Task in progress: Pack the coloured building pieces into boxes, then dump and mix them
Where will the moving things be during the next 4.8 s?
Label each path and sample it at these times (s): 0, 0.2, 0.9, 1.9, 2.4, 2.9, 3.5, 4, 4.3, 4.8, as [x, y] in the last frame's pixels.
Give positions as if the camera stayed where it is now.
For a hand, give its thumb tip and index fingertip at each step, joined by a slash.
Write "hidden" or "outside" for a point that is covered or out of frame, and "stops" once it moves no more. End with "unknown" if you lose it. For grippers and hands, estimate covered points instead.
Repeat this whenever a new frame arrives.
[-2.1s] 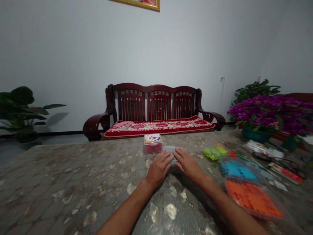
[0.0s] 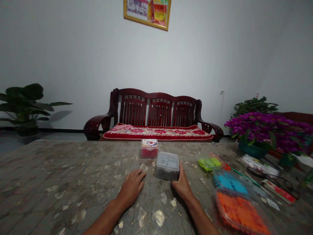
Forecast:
plain clear plastic box: [168, 166] [167, 166] [178, 153] stops
clear box with labelled lid: [149, 148] [149, 148] [149, 148] [149, 148] [149, 148] [149, 148] [147, 149] [135, 167] stops
left hand: [141, 182]/[146, 175] [146, 183]/[150, 172] [171, 166]/[169, 157] [140, 183]/[142, 173] [140, 183]/[142, 172] [137, 173]/[141, 174] [129, 163]/[129, 156] [125, 161]/[130, 156] [130, 165]/[135, 163] [130, 164]/[136, 162]
right hand: [173, 178]/[177, 162] [173, 178]/[177, 163] [182, 169]/[185, 156] [181, 170]/[177, 168] [180, 169]/[177, 166] [163, 165]/[160, 153] [155, 153]/[153, 144] [147, 170]/[142, 160] [145, 171]/[138, 163] [148, 171]/[144, 162]

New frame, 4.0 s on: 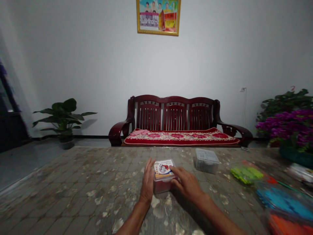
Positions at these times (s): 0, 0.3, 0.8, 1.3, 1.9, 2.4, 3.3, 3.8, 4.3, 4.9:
clear box with labelled lid: [164, 176] [164, 177] [165, 177] [167, 176] [165, 176] [165, 174] [165, 168] [168, 169] [168, 166] [172, 164]
bunch of red building pieces: hidden hidden hidden hidden [163, 178] [164, 173] [167, 178] [174, 180] [176, 181] [179, 193]
left hand: [153, 169]/[156, 162] [158, 172]/[162, 170] [158, 172]/[163, 170] [158, 172]/[163, 170] [162, 176]/[155, 161] [160, 174]/[153, 160] [163, 178]/[153, 158] [164, 181]/[161, 160] [164, 184]/[165, 159] [169, 175]/[172, 157]
right hand: [175, 179]/[169, 168] [174, 179]/[166, 171] [177, 180]/[172, 170] [176, 179]/[175, 171] [173, 169]/[168, 166] [168, 155]/[169, 161] [175, 156]/[173, 161] [180, 161]/[172, 161] unknown

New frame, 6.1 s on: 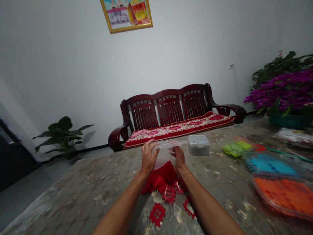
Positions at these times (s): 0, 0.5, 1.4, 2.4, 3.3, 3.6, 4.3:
plain clear plastic box: [199, 145] [199, 145] [199, 145] [199, 145] [197, 146] [191, 151] [180, 160]
clear box with labelled lid: [164, 153] [157, 148] [160, 147] [219, 130] [219, 134] stops
bunch of red building pieces: [163, 181] [163, 181] [163, 181] [154, 176] [140, 182] [139, 182] [134, 180]
left hand: [157, 147]/[159, 145] [147, 140]/[150, 143] [149, 141]/[159, 142] [180, 194]/[176, 171] [193, 225]/[196, 197] [193, 210]/[195, 189] [171, 175]/[170, 157]
right hand: [174, 144]/[169, 144] [171, 147]/[169, 142] [177, 152]/[173, 156] [220, 133]/[217, 132] [196, 140]/[196, 136] [192, 146]/[193, 142] [187, 169]/[180, 158]

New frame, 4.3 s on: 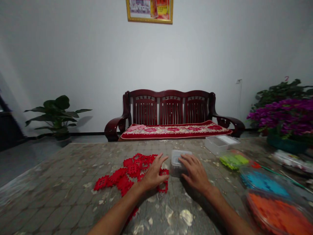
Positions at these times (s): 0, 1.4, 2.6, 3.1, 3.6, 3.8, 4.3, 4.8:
plain clear plastic box: [180, 163] [182, 161] [184, 160] [187, 160] [186, 154] [184, 155] [176, 149] [165, 157]
bunch of grey building pieces: hidden hidden [184, 159] [186, 162] [182, 159] [180, 160] [174, 170] [171, 180]
left hand: [166, 176]/[168, 158] [180, 170]/[182, 160] [177, 150]/[175, 143] [179, 154]/[181, 155] [177, 155]/[174, 150] [175, 157]/[172, 148] [171, 159]/[168, 151] [165, 173]/[159, 163]
right hand: [184, 173]/[179, 160] [186, 170]/[180, 162] [188, 162]/[191, 148] [192, 147]/[192, 152] [191, 144]/[189, 147] [186, 146]/[181, 149] [177, 154]/[178, 153] [172, 161]/[173, 159]

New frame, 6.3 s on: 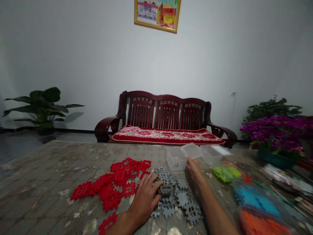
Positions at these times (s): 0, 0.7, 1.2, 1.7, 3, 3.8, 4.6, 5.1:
plain clear plastic box: [180, 157] [179, 157] [183, 148] [187, 146] [190, 146] [196, 145] stops
bunch of red building pieces: [115, 182] [115, 182] [115, 182] [115, 182] [115, 182] [115, 182] [113, 183] [110, 190]
bunch of grey building pieces: [173, 193] [173, 193] [173, 193] [173, 193] [173, 193] [173, 193] [159, 189] [158, 188]
left hand: [154, 194]/[162, 184] [154, 193]/[163, 183] [153, 192]/[163, 183] [153, 192]/[163, 182] [154, 192]/[164, 182] [153, 193]/[163, 183] [144, 181]/[145, 177] [127, 170]/[130, 168]
right hand: [187, 156]/[186, 158] [180, 164]/[180, 157] [184, 154]/[183, 154] [188, 150]/[188, 151] [196, 151]/[196, 147] [194, 147]/[195, 146] [164, 192]/[165, 178] [176, 180]/[172, 172]

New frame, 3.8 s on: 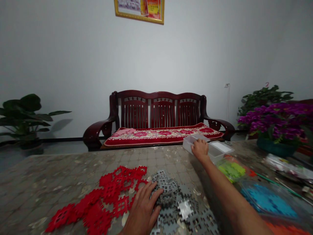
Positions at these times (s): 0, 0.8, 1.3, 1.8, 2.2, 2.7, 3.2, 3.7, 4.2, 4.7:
bunch of red building pieces: [108, 196] [105, 197] [102, 205] [106, 209] [105, 209] [103, 210] [95, 199] stops
bunch of grey building pieces: [177, 204] [157, 201] [155, 199] [155, 197] [154, 198] [157, 195] [157, 194] [161, 185] [156, 188] [148, 186]
clear tub of orange pieces: [286, 229] [286, 229] [286, 229] [286, 229] [286, 229] [286, 229] [286, 229] [286, 229] [286, 229] outside
left hand: [151, 205]/[162, 191] [140, 193]/[140, 187] [118, 183]/[122, 179] [121, 185]/[118, 171] [110, 193]/[112, 181] [105, 188]/[105, 174] [119, 230]/[126, 202] [172, 232]/[175, 203] outside/[203, 215] [184, 201]/[189, 194]
right hand: [193, 145]/[193, 144] [164, 202]/[163, 184] [176, 186]/[171, 177] [177, 180]/[175, 169] [178, 191]/[182, 176] [183, 186]/[179, 181] [183, 173]/[181, 163] [193, 175]/[190, 168] [198, 168]/[193, 160] [256, 201]/[257, 186]

